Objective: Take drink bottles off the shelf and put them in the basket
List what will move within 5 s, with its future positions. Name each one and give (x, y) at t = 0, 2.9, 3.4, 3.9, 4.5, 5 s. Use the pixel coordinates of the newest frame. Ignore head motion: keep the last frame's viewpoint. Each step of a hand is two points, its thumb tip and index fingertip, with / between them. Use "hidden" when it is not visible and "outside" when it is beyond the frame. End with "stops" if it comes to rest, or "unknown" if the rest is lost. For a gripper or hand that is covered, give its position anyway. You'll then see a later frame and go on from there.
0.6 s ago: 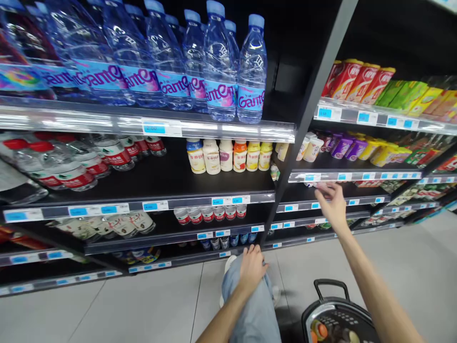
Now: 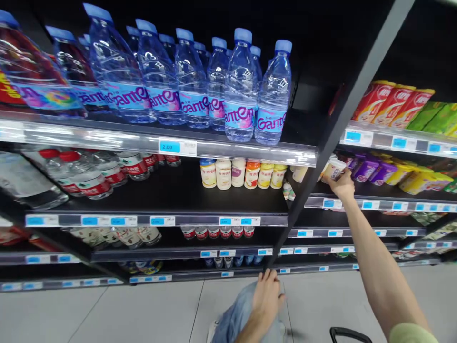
white and yellow milk tea cup: (333, 171) (276, 298) (277, 307) (304, 323) outside outside
left hand: (284, 294)/(284, 290) (281, 285)/(264, 273) unknown
right hand: (324, 177)/(341, 171) (295, 285)/(268, 282) (291, 288)/(268, 279) (313, 328)/(312, 300) outside outside

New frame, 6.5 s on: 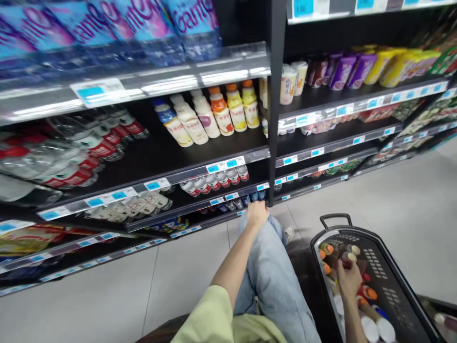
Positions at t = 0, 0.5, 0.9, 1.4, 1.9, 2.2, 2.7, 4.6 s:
white and yellow milk tea cup: (287, 85) (287, 85) (287, 85) (287, 85) (287, 85) (287, 85) (291, 79) (260, 217)
right hand: (339, 258)/(342, 263) (249, 259)/(256, 268) (251, 252)/(261, 263) (253, 251)/(260, 259) (263, 232)/(268, 236) (298, 138)/(309, 131) (277, 93)/(291, 77) (272, 208)/(261, 205)

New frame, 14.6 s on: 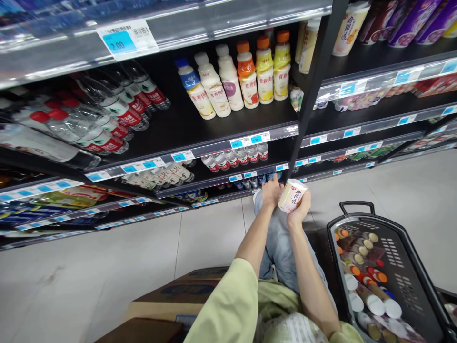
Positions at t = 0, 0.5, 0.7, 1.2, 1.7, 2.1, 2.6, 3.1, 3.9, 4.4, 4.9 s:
white and yellow milk tea cup: hidden hidden (291, 193) (366, 221) (398, 292) (371, 281) (365, 274) (367, 282) hidden hidden hidden

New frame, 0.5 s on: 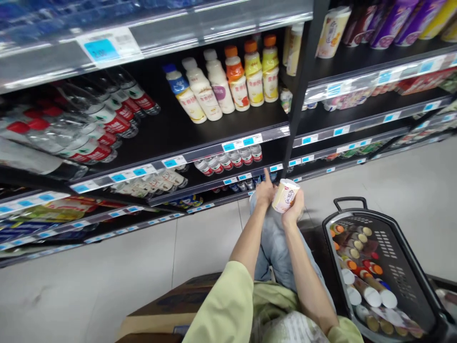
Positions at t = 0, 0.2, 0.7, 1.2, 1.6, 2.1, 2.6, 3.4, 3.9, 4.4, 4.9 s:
white and yellow milk tea cup: hidden (284, 194) (356, 216) (392, 281) (366, 273) (360, 267) (363, 275) hidden hidden hidden hidden
left hand: (273, 185)/(267, 172) (274, 185)/(271, 176) (276, 183)/(272, 182) (276, 185)/(275, 181) (277, 185)/(276, 182) (278, 184)/(276, 181) (276, 185)/(275, 184) (271, 187)/(272, 185) (267, 187)/(267, 184) (275, 187)/(275, 183) (275, 186)/(272, 182)

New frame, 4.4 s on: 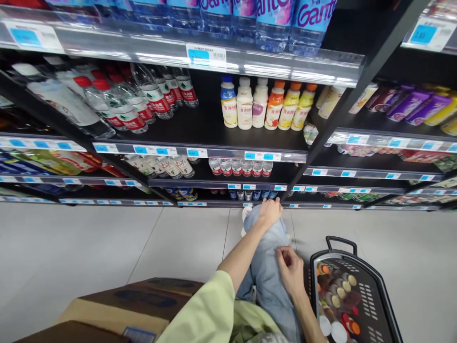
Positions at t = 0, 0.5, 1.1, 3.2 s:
white and yellow milk tea cup: (363, 98) (363, 98) (363, 98) (380, 101)
right hand: (278, 250)/(278, 257) (276, 246)/(274, 255) (274, 245)/(272, 250) (366, 103)/(393, 96)

